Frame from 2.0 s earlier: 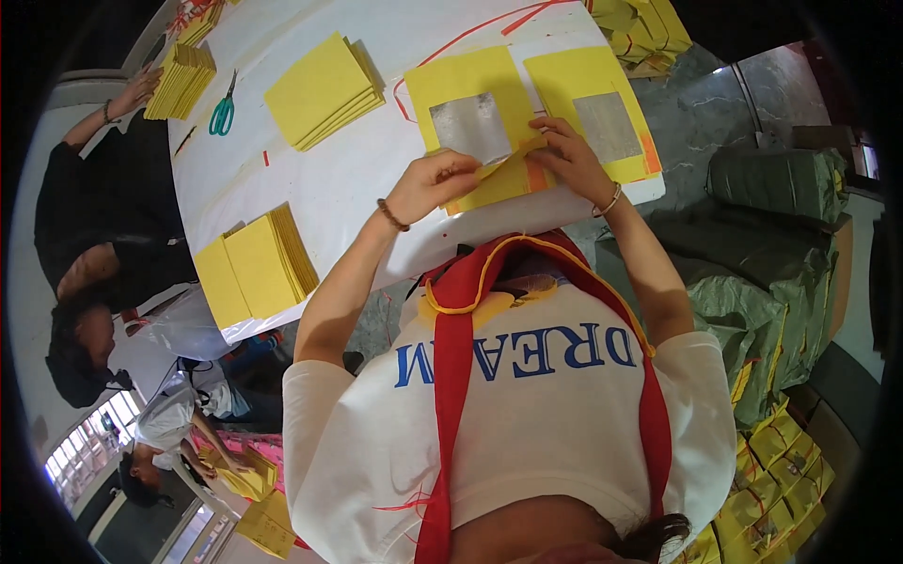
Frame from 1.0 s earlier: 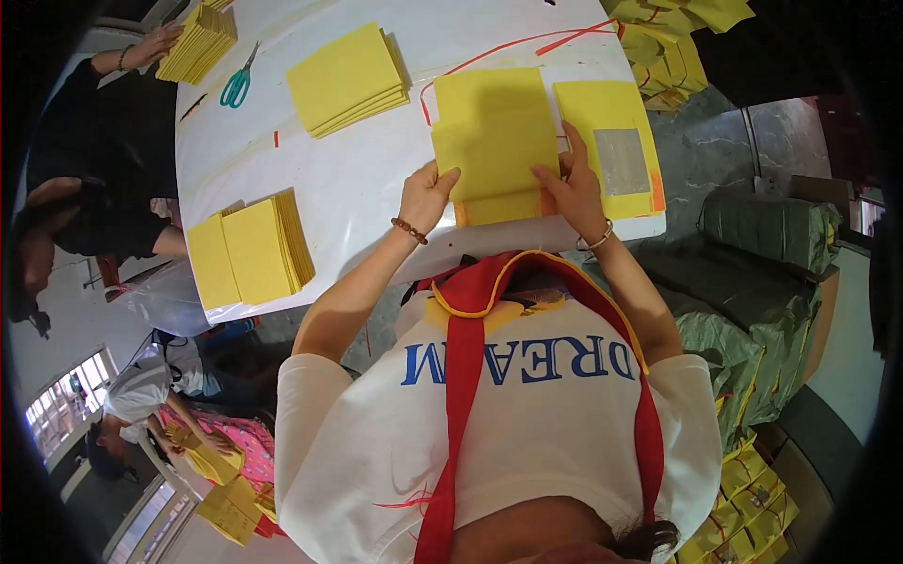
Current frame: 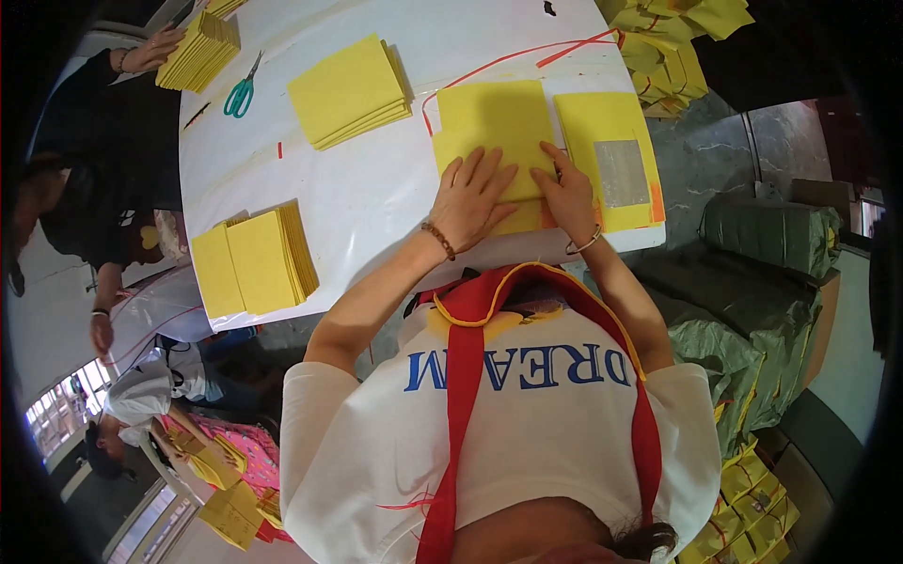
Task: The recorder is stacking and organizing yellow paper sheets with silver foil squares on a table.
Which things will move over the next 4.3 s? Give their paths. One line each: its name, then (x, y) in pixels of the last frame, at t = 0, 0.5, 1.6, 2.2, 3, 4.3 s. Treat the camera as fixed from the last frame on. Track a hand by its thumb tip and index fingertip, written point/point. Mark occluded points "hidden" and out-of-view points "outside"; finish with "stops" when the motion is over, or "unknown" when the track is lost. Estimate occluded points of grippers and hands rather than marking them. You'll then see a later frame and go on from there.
yellow foil paper sheets: (494, 142) (492, 141) (353, 90) (344, 82) (336, 84) (336, 84)
left hand: (503, 203)/(507, 166) (508, 205)/(516, 167) (364, 128)/(370, 88) (369, 117)/(374, 73) (492, 206)/(489, 203) (463, 203)/(475, 173)
right hand: (535, 171)/(543, 144) (522, 199)/(532, 160) (549, 198)/(546, 180) (550, 199)/(546, 180) (560, 178)/(546, 175) (552, 185)/(550, 173)

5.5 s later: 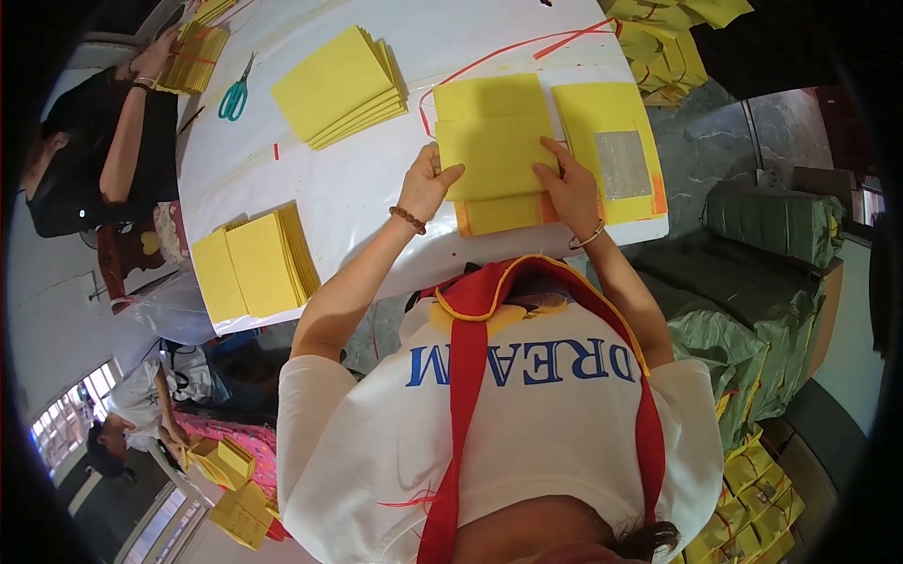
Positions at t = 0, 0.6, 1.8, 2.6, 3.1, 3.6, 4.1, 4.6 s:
yellow foil paper sheets: (494, 141) (492, 138) (435, 69) (344, 85) (340, 83) (333, 81) stops
left hand: (461, 167)/(457, 153) (509, 205)/(511, 163) (399, 110)/(410, 65) (358, 120)/(361, 85) (356, 121)/(348, 77) (483, 230)/(486, 190) (478, 210)/(476, 207) (472, 205)/(473, 201)
right hand: (536, 169)/(543, 144) (537, 179)/(549, 143) (572, 159)/(559, 138) (537, 187)/(535, 165) (551, 183)/(549, 162) (549, 184)/(545, 171) stops

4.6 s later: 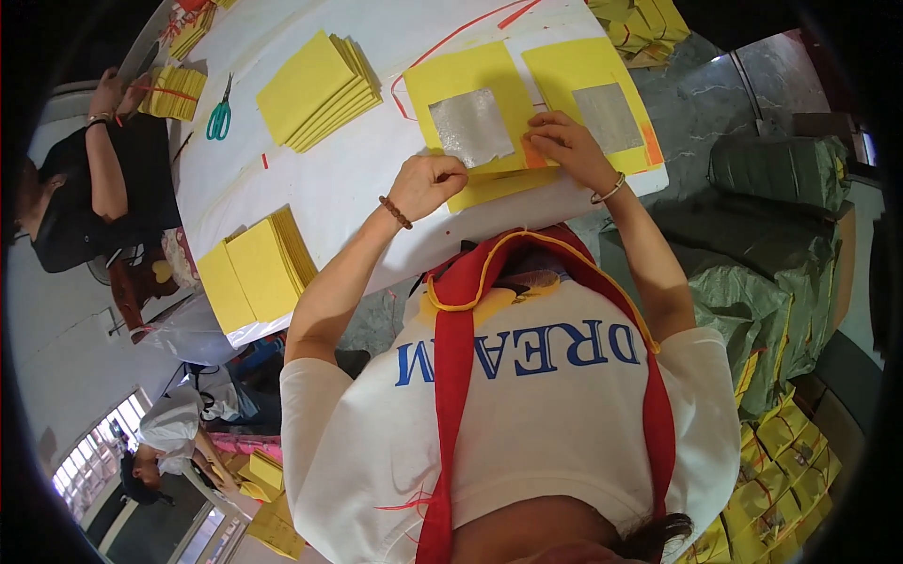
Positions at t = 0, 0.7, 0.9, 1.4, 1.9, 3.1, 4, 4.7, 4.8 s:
yellow foil paper sheets: (470, 111) (470, 110) (470, 109) (468, 109) (475, 116) (469, 112) (465, 105) (318, 82) (317, 83)
left hand: (460, 181)/(461, 178) (460, 173)/(462, 175) (456, 170)/(459, 173) (440, 173)/(450, 144) (442, 171)/(443, 163) (505, 180)/(500, 133) (474, 151)/(484, 122) (317, 115)/(326, 81) (320, 120)/(328, 86)
right hand: (535, 142)/(527, 137) (546, 124)/(530, 135) (546, 135)/(532, 138) (542, 148)/(530, 133) (532, 167)/(523, 149) (522, 137)/(519, 120) (556, 139)/(547, 111) (540, 159)/(532, 143) (536, 162)/(528, 145)

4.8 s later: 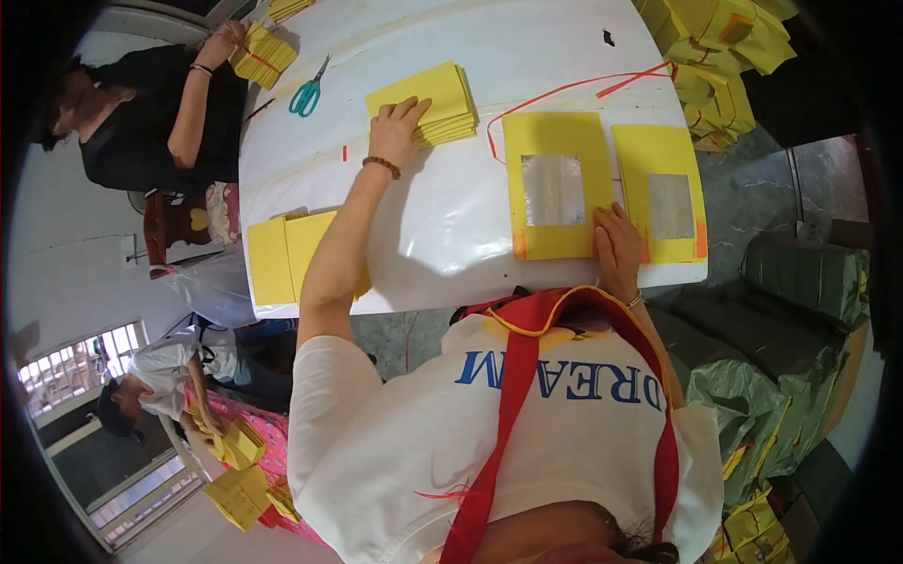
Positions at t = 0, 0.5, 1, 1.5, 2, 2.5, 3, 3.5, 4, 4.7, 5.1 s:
yellow foil paper sheets: (557, 185) (557, 185) (557, 185) (556, 175) (555, 170) (554, 170) (556, 168) (557, 178) (554, 170) (552, 163) (561, 174)
left hand: (410, 130)/(427, 101) (408, 137)/(421, 94) (508, 208)/(524, 180) (542, 242)/(543, 231) (537, 227)/(536, 226) (536, 221)/(534, 223) (519, 223)/(536, 198) (518, 232)/(528, 219) (518, 190)/(519, 184) (557, 209)/(563, 181) (565, 217)/(570, 185)
right hand: (600, 231)/(596, 214) (596, 227)/(595, 210) (594, 225)/(594, 212) (611, 206)/(601, 205) (615, 202)/(599, 209) (614, 205)/(602, 204) (597, 217)/(600, 210) (599, 247)/(588, 228) (591, 207)/(602, 178) (584, 206)/(595, 179) (564, 239)/(577, 198)

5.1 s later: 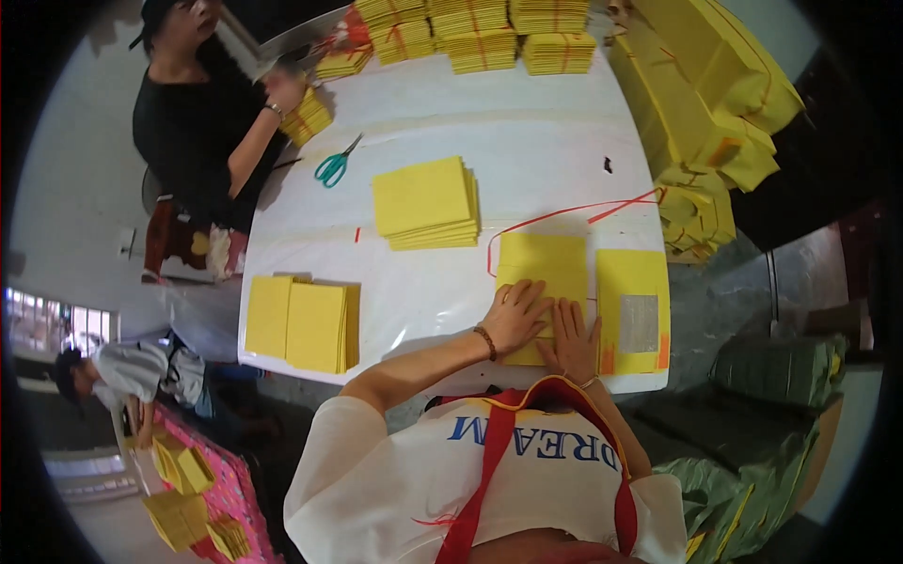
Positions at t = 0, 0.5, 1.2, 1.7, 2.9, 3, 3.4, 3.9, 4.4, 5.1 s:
yellow foil paper sheets: (542, 285) (536, 278) (463, 177) (423, 174) (421, 193) stops
left hand: (540, 324)/(549, 296) (532, 326)/(542, 298) (426, 216)/(447, 185) (403, 197)/(420, 169) (409, 224)/(419, 197) (406, 228)/(413, 198) (406, 219)/(420, 193) (399, 213)/(418, 190) (394, 214)/(408, 189) (392, 215)/(410, 190)
right hand: (537, 343)/(553, 307) (561, 335)/(568, 304) (562, 353)/(573, 326) (560, 354)/(561, 333) (547, 354)/(549, 337) (543, 354)/(545, 337) (538, 350)/(541, 334) (537, 350)/(539, 334) stops

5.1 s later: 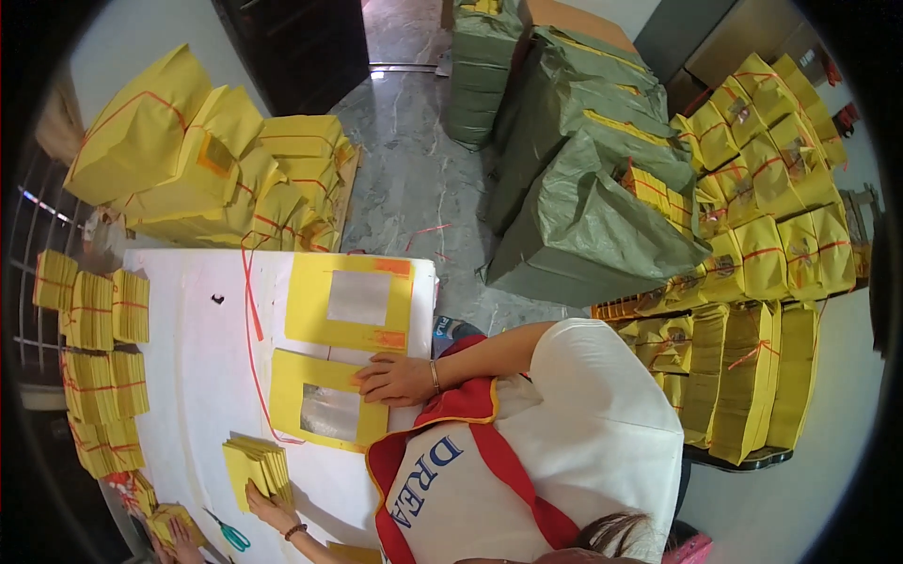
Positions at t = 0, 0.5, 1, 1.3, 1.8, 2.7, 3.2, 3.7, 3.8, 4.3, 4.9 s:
left hand: (270, 498)/(247, 480) (275, 493)/(251, 477) (274, 493)/(248, 476) (277, 491)/(247, 479) (280, 479)/(249, 474) (318, 465)/(291, 457) (392, 428)/(370, 416) (354, 446)/(333, 439) (388, 435)/(365, 422) (372, 432)/(368, 429) (360, 435)/(361, 433)
right hand: (384, 404)/(370, 401) (387, 401)/(371, 398) (384, 401)/(370, 399) (381, 402)/(367, 400) (388, 395)/(372, 394) (387, 388)/(371, 387) (378, 383)/(362, 383) (377, 385)/(364, 387) (374, 383)/(361, 384) (339, 353)/(341, 365) (332, 348)/(339, 364)

